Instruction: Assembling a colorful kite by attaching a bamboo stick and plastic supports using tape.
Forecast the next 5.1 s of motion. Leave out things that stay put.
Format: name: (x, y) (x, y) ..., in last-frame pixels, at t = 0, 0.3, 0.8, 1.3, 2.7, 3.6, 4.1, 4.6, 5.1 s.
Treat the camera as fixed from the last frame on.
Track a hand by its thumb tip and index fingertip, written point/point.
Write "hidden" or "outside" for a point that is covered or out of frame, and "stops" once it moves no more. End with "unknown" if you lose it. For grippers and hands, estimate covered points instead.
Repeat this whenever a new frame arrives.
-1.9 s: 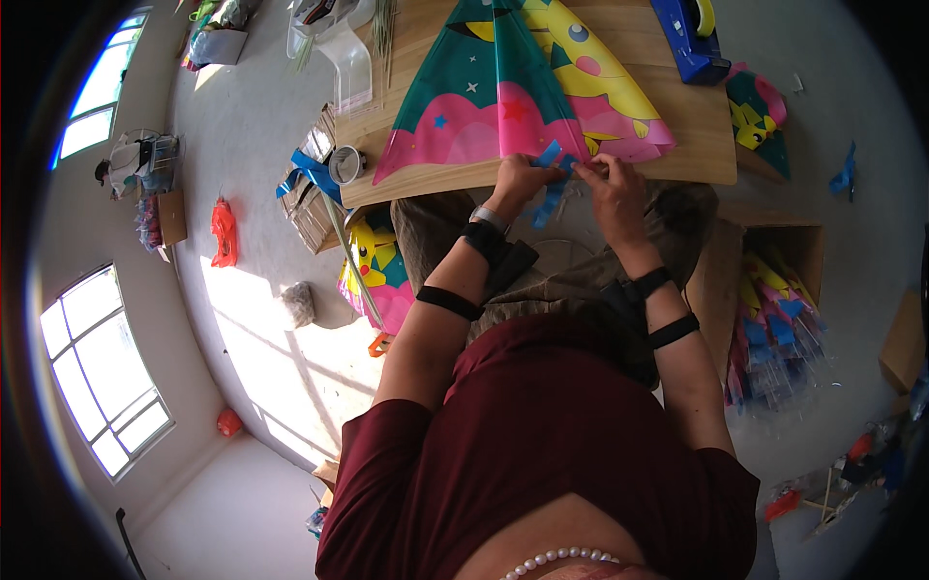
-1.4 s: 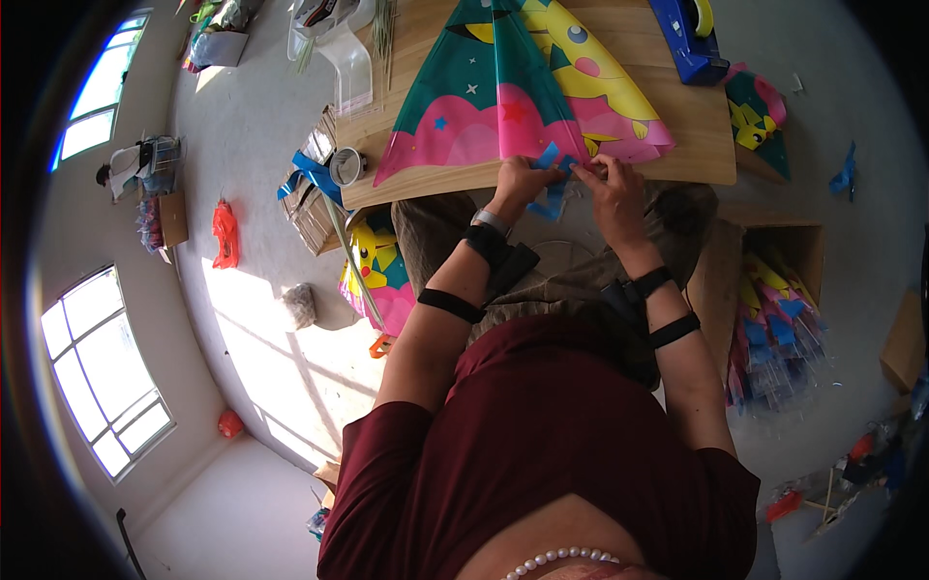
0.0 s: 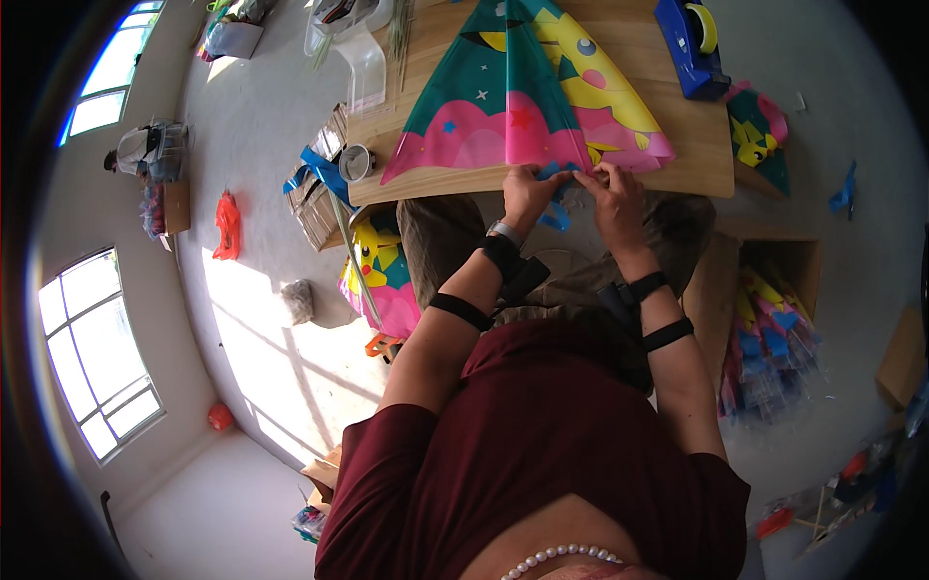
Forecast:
piece of clear tape: hidden hidden hidden (730, 83) (725, 89) (610, 166) (589, 168) (582, 168) (580, 167)
right hand: (596, 193)/(578, 173) (598, 193)/(579, 173) (624, 172)/(615, 149) (735, 86)/(740, 81) (723, 95)/(723, 98) (620, 167)/(604, 161) (600, 172)/(580, 165) stops

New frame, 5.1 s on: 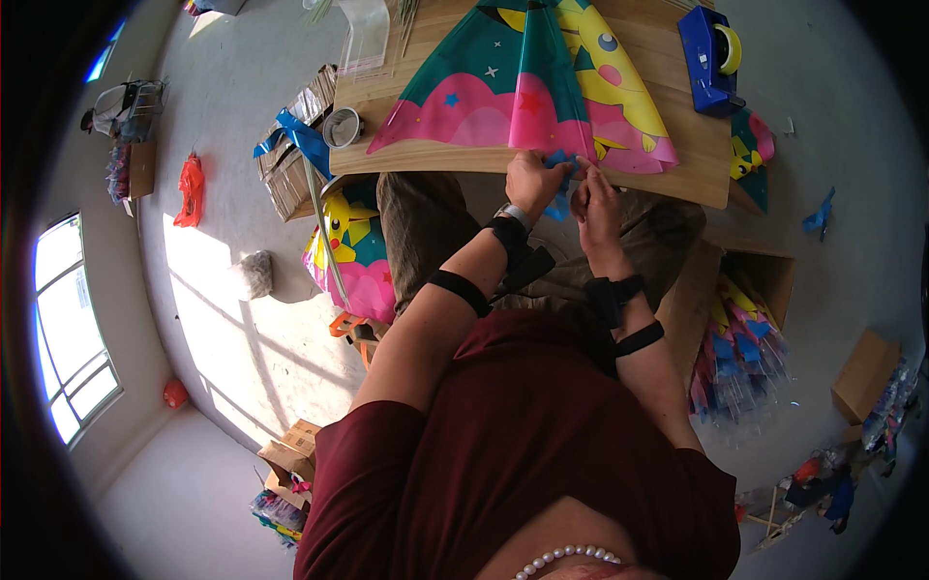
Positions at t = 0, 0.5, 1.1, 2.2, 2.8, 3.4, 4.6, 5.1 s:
left hand: (568, 165)/(548, 166) (569, 166)/(550, 165) (567, 162)/(549, 165) (571, 161)/(546, 171) (569, 161)/(543, 167) (574, 163)/(552, 171) (572, 163)/(549, 165) (552, 181)/(526, 172)
right hand: (594, 168)/(575, 159) (590, 168)/(575, 159) (589, 168)/(573, 159) (587, 169)/(571, 160) (586, 171)/(570, 161) (605, 163)/(613, 139) (579, 143)/(593, 146) (597, 133)/(601, 134)

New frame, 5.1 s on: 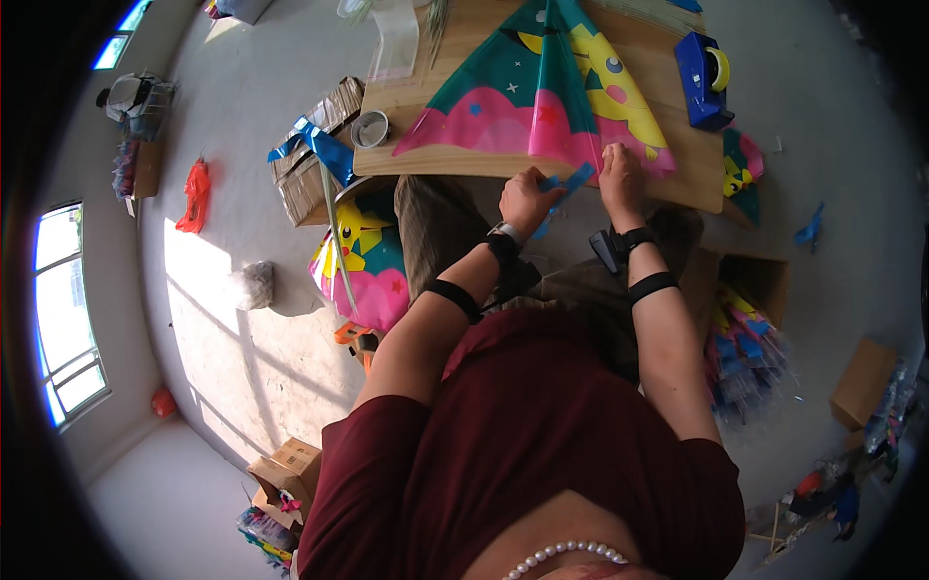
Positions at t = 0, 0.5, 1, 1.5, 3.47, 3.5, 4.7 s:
blue plastic ribbon: (563, 188) (536, 204) (521, 207) (498, 204) (457, 190) (455, 190) (451, 180)
left hand: (564, 190)/(539, 183) (498, 171)/(505, 184) (479, 168)/(492, 174) (465, 162)/(475, 164) (434, 162)/(431, 179) (430, 164)/(427, 180) (430, 152)/(427, 158)
right hand: (604, 148)/(608, 149) (594, 161)/(611, 154) (597, 166)/(613, 154) (492, 158)/(498, 162) (452, 155)/(436, 143) stops

